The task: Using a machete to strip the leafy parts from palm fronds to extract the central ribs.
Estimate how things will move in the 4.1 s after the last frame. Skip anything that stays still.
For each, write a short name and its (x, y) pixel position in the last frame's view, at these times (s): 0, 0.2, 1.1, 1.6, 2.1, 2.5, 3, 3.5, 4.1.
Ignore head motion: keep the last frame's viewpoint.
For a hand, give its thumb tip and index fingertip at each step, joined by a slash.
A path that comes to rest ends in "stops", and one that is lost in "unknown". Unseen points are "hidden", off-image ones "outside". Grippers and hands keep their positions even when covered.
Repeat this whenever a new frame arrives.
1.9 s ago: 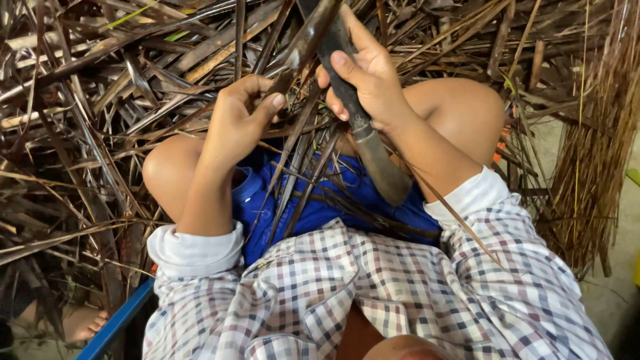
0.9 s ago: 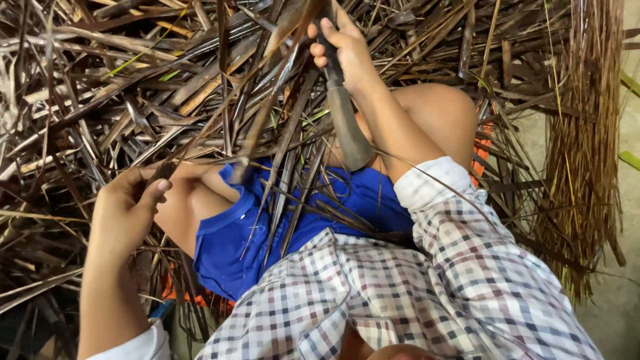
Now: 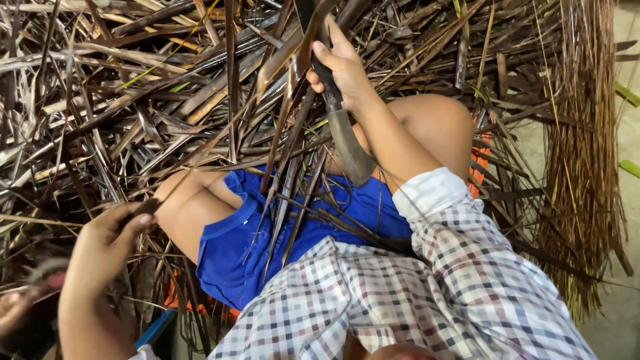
machete: (316, 40) (322, 41) (370, 15) (298, 15) (231, 94) (241, 101) (241, 100) (236, 104) (250, 52)
brown palm leaflet: (265, 85) (220, 126) hidden hidden hidden hidden hidden hidden hidden
brown palm leaflet: hidden hidden hidden (197, 13) (204, 16) (200, 9) (204, 2) (205, 2) outside
left hand: (147, 219)/(152, 214) (89, 233)/(85, 223) unknown
right hand: (313, 45)/(317, 12) (318, 41)/(328, 7) outside (293, 35)/(306, 13) (272, 121)/(259, 87) (316, 73)/(330, 69) (295, 85)/(286, 78) (274, 132)/(264, 135) (283, 93)/(265, 86)

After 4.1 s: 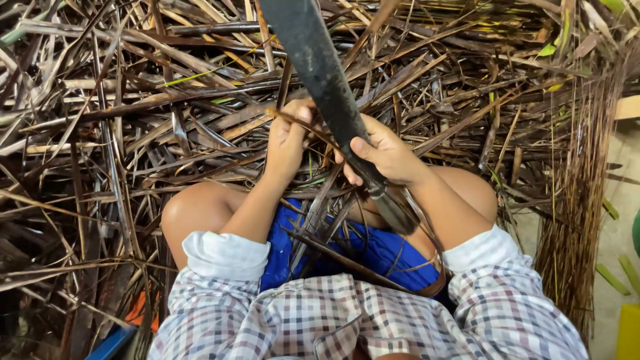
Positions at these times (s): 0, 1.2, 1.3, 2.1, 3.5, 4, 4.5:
machete: (332, 95) (287, 118) (288, 119) (319, 106) (328, 103) (423, 82) (415, 85)
brown palm leaflet: (375, 25) (373, 83) (373, 84) (399, 84) (358, 83) (398, 69) (354, 70)
left hand: (307, 107)/(318, 103) (313, 123)/(314, 126) (314, 122)/(315, 127) (306, 125)/(307, 140) (317, 126)/(319, 128) (300, 122)/(306, 121) (301, 121)/(302, 112)
right hand: (352, 139)/(334, 128) (337, 159)/(318, 115) (337, 159)/(319, 114) (355, 142)/(348, 99) (352, 147)/(353, 86) (428, 101)/(439, 52) (416, 98)/(425, 64)

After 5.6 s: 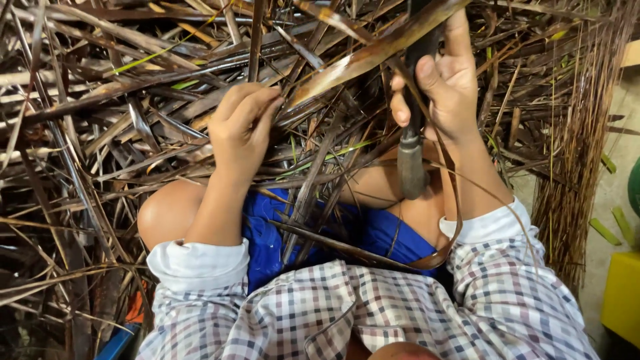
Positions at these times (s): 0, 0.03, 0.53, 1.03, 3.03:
machete: (420, 45) (422, 44) (414, 29) (453, 24) (465, 48)
brown palm leaflet: (390, 42) (392, 41) (401, 25) (409, 6) (318, 18)
left hand: (280, 99)/(277, 92) (275, 97)/(275, 91) (242, 93)/(256, 87) (226, 92)/(239, 92) (211, 68)/(217, 62)
right hand: (422, 64)/outside (426, 61)/outside (414, 63)/outside (467, 17)/outside outside

